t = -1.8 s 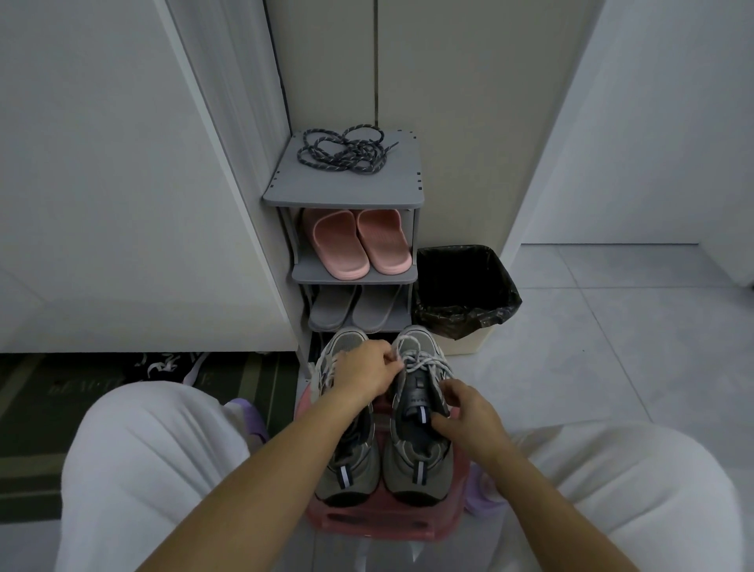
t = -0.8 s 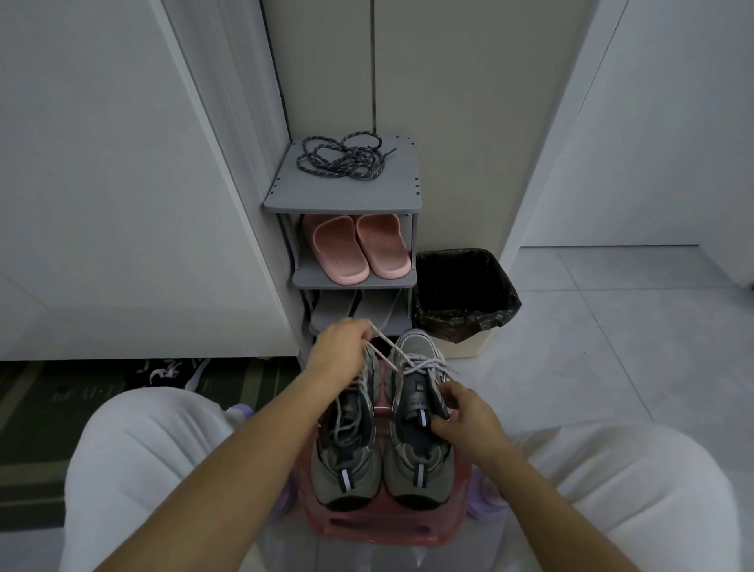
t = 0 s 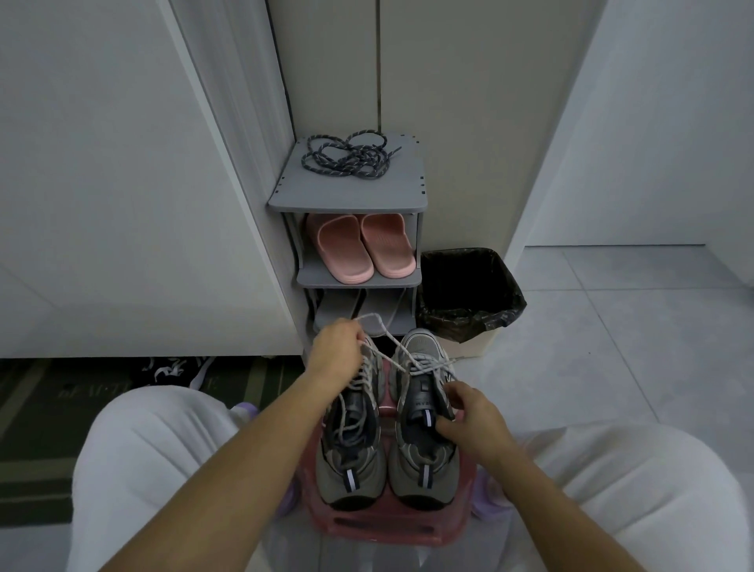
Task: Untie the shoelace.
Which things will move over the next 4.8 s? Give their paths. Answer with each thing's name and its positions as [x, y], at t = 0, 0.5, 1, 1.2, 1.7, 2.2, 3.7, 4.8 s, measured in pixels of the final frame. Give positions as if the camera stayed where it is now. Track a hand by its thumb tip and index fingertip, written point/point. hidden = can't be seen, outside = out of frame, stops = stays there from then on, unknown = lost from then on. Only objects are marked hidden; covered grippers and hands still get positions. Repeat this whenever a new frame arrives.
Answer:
left hand: [354, 335]/[361, 335] [376, 348]/[381, 348] [401, 365]/[407, 361] [394, 359]/[407, 358] [403, 365]/[404, 364] [400, 364]/[402, 360] [415, 363]/[405, 354] [432, 392]/[414, 360]
right hand: [431, 418]/[438, 388] [430, 418]/[438, 388] [432, 418]/[438, 386] [431, 419]/[438, 388] [431, 417]/[439, 386] [430, 417]/[437, 385] [437, 367]/[439, 370] [436, 362]/[441, 369]

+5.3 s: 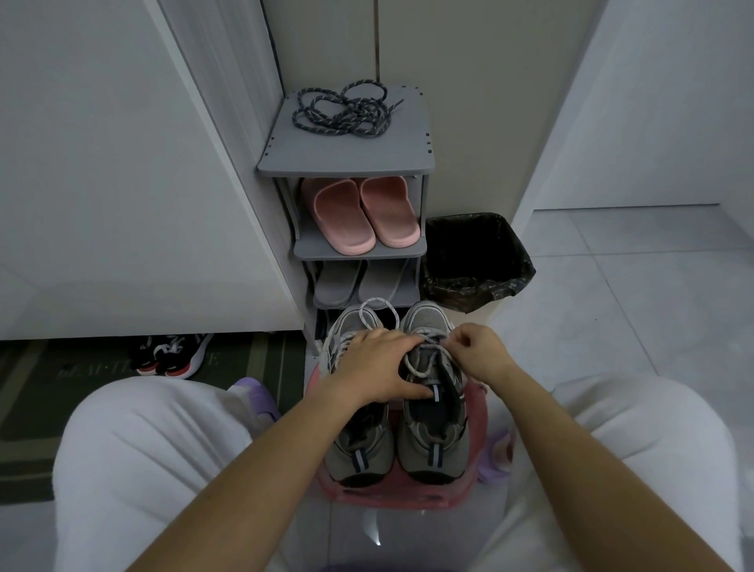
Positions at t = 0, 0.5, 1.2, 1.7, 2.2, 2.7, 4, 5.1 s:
white shoelace: [428, 343] [431, 338] [432, 337] [432, 336] [437, 336] [446, 335] [438, 338] [436, 337]
right hand: [440, 337]/[448, 346] [454, 330]/[460, 340] [443, 339]/[452, 347] [444, 339]/[454, 349] [454, 330]/[459, 343] [480, 317]/[474, 334] [447, 338]/[454, 353] [451, 336]/[452, 343]

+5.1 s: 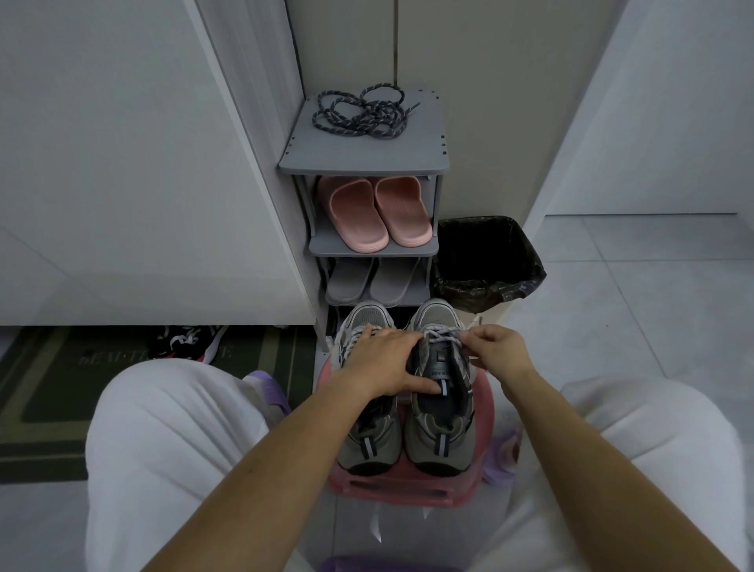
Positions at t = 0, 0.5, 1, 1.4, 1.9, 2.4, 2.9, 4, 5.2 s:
left hand: [443, 390]/[425, 335] [443, 382]/[425, 333] [426, 330]/[424, 333] [425, 315]/[420, 317] [432, 310]/[416, 315] [426, 306]/[412, 314] [414, 294]/[401, 310] [379, 301]/[390, 297] [398, 322]/[407, 323]
right hand: [460, 333]/[461, 340] [476, 331]/[472, 351] [447, 375]/[459, 358] stops

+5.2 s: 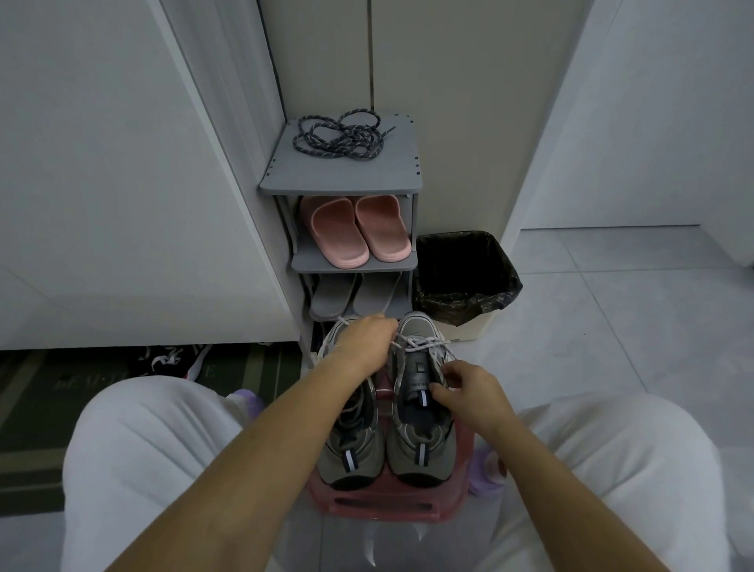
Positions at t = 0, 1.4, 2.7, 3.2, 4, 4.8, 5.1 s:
white shoelace: [415, 343] [422, 343] [420, 344] [418, 343] [420, 340] [425, 336] [433, 327]
left hand: [378, 335]/[388, 336] [397, 338]/[398, 343] [407, 333]/[406, 339] [425, 359]/[407, 322] stops
right hand: [431, 383]/[437, 369] [430, 383]/[435, 372] [440, 343]/[437, 350] [437, 330]/[442, 336] [438, 336]/[442, 343] [427, 343]/[439, 351] [444, 324]/[447, 333]

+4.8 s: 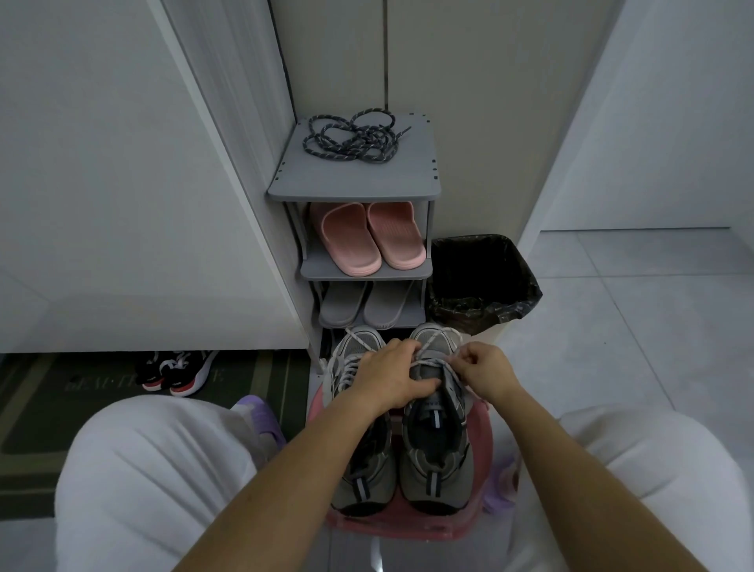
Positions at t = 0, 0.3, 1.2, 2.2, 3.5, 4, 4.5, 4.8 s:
white shoelace: [441, 350] [450, 341] [462, 329] [462, 337] [445, 352] stops
right hand: [443, 357]/[455, 367] [461, 339]/[465, 349] [485, 327]/[479, 337] [484, 327]/[486, 344] [456, 351]/[458, 363] [452, 356]/[460, 366] [459, 353]/[469, 368] [469, 343]/[465, 357]

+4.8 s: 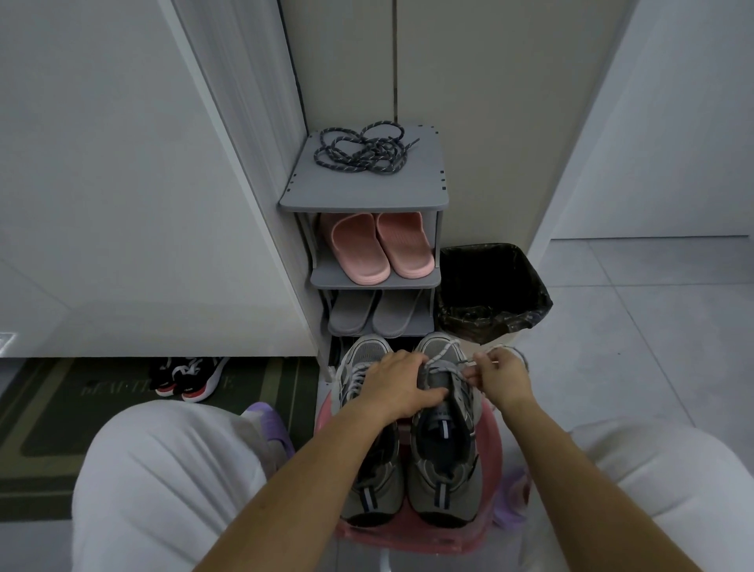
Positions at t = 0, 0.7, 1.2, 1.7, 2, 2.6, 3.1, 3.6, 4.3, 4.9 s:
white shoelace: [455, 363] [444, 359] [431, 361] [441, 363] [425, 350] [414, 290] [440, 309] [430, 322] [409, 314] [414, 298]
left hand: [447, 388]/[427, 354] [425, 346]/[424, 352] [424, 335]/[419, 338] [422, 353]/[423, 353] [399, 290]/[402, 294] [396, 232]/[402, 238] [404, 291]/[403, 300] [438, 348]/[432, 353] [409, 307]/[410, 318] [414, 284]/[407, 295]
right hand: [478, 352]/[474, 366] [440, 394]/[453, 378] [441, 393]/[451, 385] [441, 392]/[455, 396] [440, 395]/[446, 394] [435, 356]/[445, 358] [421, 362]/[423, 367] [432, 343]/[438, 350] [416, 398]/[457, 373] [418, 398]/[451, 380]

